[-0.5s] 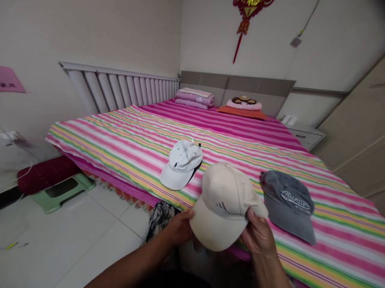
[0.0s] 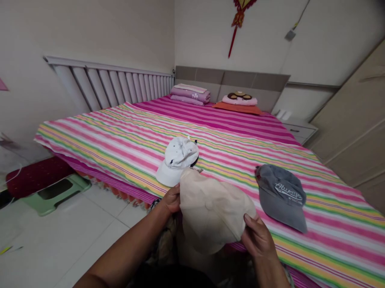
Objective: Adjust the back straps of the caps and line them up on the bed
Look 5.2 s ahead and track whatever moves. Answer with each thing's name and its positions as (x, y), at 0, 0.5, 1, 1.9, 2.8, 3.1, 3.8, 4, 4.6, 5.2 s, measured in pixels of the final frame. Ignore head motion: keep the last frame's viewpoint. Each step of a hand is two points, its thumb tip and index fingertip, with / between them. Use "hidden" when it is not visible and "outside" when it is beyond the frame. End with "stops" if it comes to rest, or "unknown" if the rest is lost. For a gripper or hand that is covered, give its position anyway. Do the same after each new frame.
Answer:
beige baseball cap: (214, 211) (217, 225) (215, 236) (212, 252) (210, 248) stops
left hand: (186, 184)/(189, 181) (190, 198)/(194, 190) (198, 203)/(200, 197) (222, 209)/(218, 211) (216, 208)/(218, 199) (212, 203)/(218, 197) (213, 206)/(218, 197) (214, 208)/(220, 197) (215, 208)/(221, 197) (219, 212)/(224, 199)
right hand: (244, 213)/(234, 198) (250, 230)/(243, 220) (257, 240)/(254, 238) (244, 214)/(233, 220) (241, 201)/(229, 212) (234, 209)/(236, 223) (229, 212)/(234, 226) (227, 209)/(230, 224) (223, 208)/(231, 227) (222, 208)/(225, 224)

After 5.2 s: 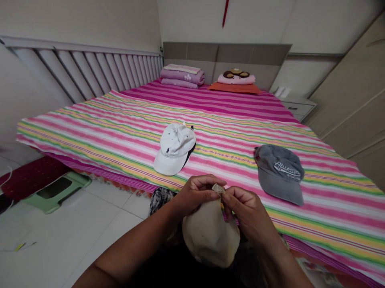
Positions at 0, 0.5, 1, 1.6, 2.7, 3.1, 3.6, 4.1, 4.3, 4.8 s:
beige baseball cap: (211, 230) (211, 229) (209, 225) (210, 228) (225, 229) (229, 238) (231, 242) (228, 247) stops
left hand: (220, 196)/(224, 183) (221, 198)/(223, 188) (208, 175)/(213, 177) (212, 187)/(209, 188) (222, 186)/(217, 189) (221, 192)/(216, 198) (217, 199)/(222, 202) (227, 205)/(229, 207) (228, 207)/(229, 207) (223, 203)/(222, 206)
right hand: (222, 192)/(226, 208) (224, 193)/(227, 201) (230, 189)/(220, 199) (220, 199)/(219, 194) (251, 206)/(250, 221) (245, 204)/(251, 218) (242, 208)/(252, 222) (231, 221)/(225, 203) (234, 219)/(224, 202) (237, 218)/(227, 206)

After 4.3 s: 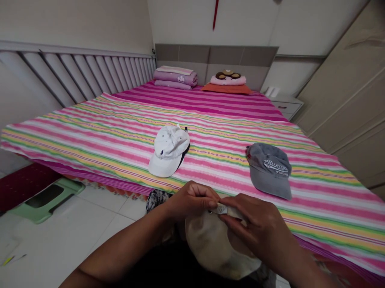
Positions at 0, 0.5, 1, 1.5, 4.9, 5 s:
right hand: (223, 215)/(214, 201) (225, 215)/(216, 204) (232, 215)/(220, 197) (251, 221)/(250, 232) unknown

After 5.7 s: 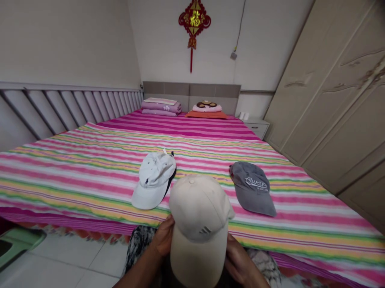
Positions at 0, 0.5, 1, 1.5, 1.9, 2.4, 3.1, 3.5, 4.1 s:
beige baseball cap: (200, 226) (210, 184) (215, 171) (215, 174) (214, 180) (205, 180) stops
white baseball cap: (154, 179) (154, 179) (154, 179) (154, 179) (154, 179) (154, 179) (154, 177) (139, 175) (138, 174)
dark navy baseball cap: (171, 179) (171, 179) (171, 179) (171, 179) (171, 179) (171, 179) (169, 179) (155, 174) (138, 176)
left hand: (179, 218)/(184, 211) (193, 185)/(194, 180) (204, 185)/(201, 176) (205, 187)/(201, 178) (207, 192)/(204, 182) (149, 201)/(148, 201) (143, 192)/(144, 188) (132, 192)/(132, 186) (127, 195)/(125, 196)
right hand: (213, 242)/(206, 234) (225, 209)/(223, 205) (227, 189)/(224, 191) (228, 193)/(230, 197) (228, 198)/(232, 200) (228, 215)/(234, 211) (227, 216)/(232, 213) stops

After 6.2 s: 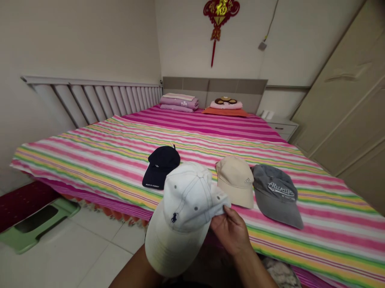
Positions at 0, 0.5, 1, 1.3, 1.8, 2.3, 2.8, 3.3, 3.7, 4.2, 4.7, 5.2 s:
white baseball cap: (183, 214) (191, 215) (216, 226) (219, 233) (223, 256) (220, 265) (219, 266) (220, 265) (216, 261) (213, 259) (213, 263) (212, 263)
right hand: (224, 203)/(217, 195) (241, 189)/(223, 185) (254, 199)/(242, 198) (261, 224)/(248, 215) (273, 251)/(254, 238) (267, 247)/(262, 245) (265, 232)/(260, 231) (255, 224)/(253, 229) (234, 213)/(238, 222) (229, 212)/(234, 224) (223, 212)/(231, 225) (222, 213)/(229, 225)

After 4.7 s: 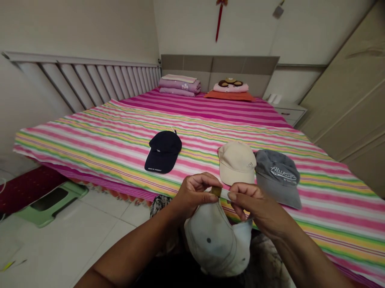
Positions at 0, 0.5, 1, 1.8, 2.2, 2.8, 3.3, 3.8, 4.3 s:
white baseball cap: (216, 238) (215, 238) (213, 238) (213, 235) (213, 236) (213, 234) (213, 234) (213, 235) (205, 229)
left hand: (219, 201)/(219, 184) (219, 201)/(220, 184) (218, 198)/(218, 182) (213, 194)/(209, 172) (214, 197)/(210, 174) (212, 194)/(215, 188) (217, 198)/(216, 189) (206, 183)/(218, 188) (205, 192)/(204, 196)
right hand: (226, 193)/(233, 205) (225, 193)/(232, 205) (219, 193)/(223, 204) (222, 197)/(224, 202) (221, 197)/(222, 205) (223, 195)/(224, 203) (222, 197)/(223, 203) (223, 197)/(226, 205) (226, 201)/(220, 206)

